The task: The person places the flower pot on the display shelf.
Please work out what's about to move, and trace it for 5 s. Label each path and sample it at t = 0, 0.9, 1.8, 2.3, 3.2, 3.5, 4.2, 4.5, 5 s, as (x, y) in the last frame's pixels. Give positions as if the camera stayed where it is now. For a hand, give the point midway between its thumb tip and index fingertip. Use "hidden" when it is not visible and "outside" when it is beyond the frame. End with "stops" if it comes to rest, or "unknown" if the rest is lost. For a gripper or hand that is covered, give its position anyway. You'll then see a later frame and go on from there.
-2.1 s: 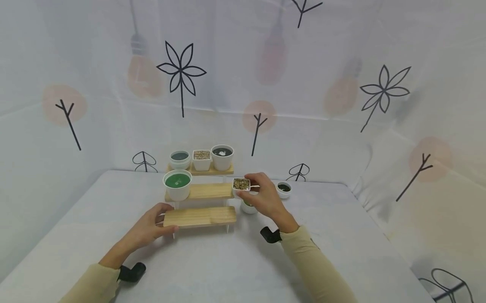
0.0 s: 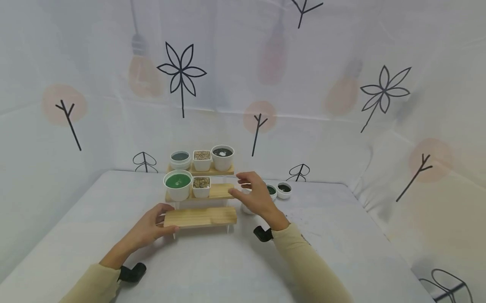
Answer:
small round pot with light green filling: (248, 210) (248, 210) (250, 206) (251, 205) (251, 204) (253, 200) (250, 189) (243, 186) (234, 183)
right hand: (239, 184) (261, 191) (257, 202) (257, 205) (257, 203) (259, 200) (257, 188) (250, 185) (240, 182)

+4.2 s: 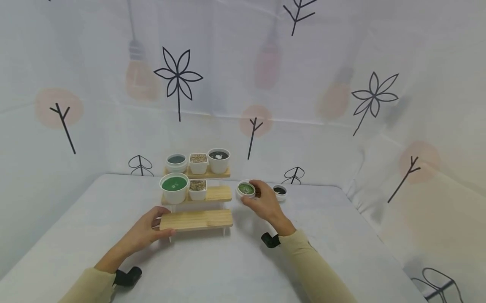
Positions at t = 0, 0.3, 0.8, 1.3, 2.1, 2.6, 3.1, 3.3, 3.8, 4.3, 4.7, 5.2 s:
small round pot with light green filling: (246, 191) (239, 188) (230, 185) (222, 186) stops
right hand: (253, 190) (246, 187) (236, 184) (228, 185) (233, 184) (252, 177) (275, 177) (282, 179) (290, 183) (293, 187) (292, 192) (289, 194)

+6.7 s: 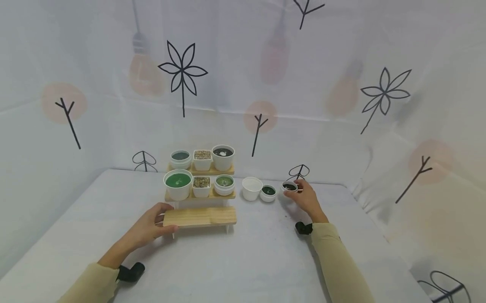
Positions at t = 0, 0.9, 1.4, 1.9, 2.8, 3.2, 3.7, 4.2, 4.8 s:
small round pot with black filling: (289, 189) (278, 179) (255, 185) (223, 199) (187, 211) stops
right hand: (297, 187) (284, 178) (261, 184) (229, 199) (192, 212) (188, 213) (189, 213) (213, 210) (250, 187)

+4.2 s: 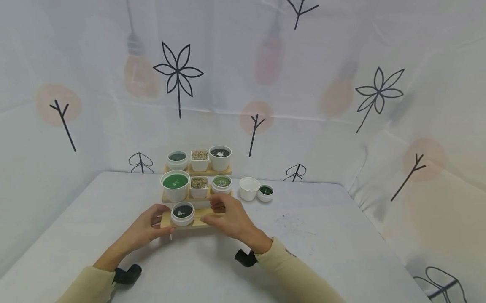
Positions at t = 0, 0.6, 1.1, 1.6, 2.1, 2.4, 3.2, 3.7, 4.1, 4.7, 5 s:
small round pot with dark green filling: (265, 194) (265, 194) (265, 194) (265, 194) (265, 194) (266, 193) (267, 194) (272, 184) (264, 178) (238, 187) (230, 193)
right hand: (211, 211) (247, 187) (267, 179) (274, 181) (275, 186) (275, 187) (273, 191) (278, 182) (269, 177) (243, 186) (235, 192)

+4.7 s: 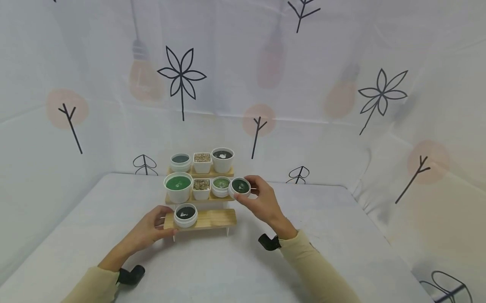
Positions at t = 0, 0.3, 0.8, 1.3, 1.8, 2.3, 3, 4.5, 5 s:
small round pot with dark green filling: (240, 189) (232, 194) (216, 209) (211, 213) stops
right hand: (245, 188) (238, 193) (220, 209) (215, 213) (215, 213) (227, 206) (256, 184) (260, 187) (260, 187)

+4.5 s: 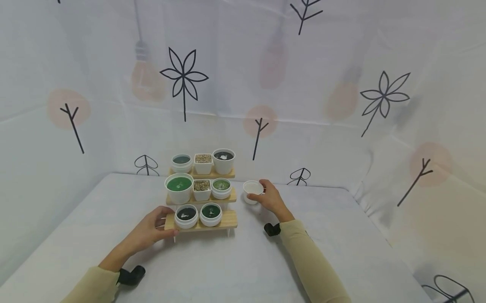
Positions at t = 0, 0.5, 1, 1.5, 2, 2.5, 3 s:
larger round all-white pot: (253, 192) (253, 192) (255, 195) (247, 202) (235, 210) stops
right hand: (260, 188) (261, 189) (262, 193) (254, 199) (243, 208) (239, 208) (238, 208)

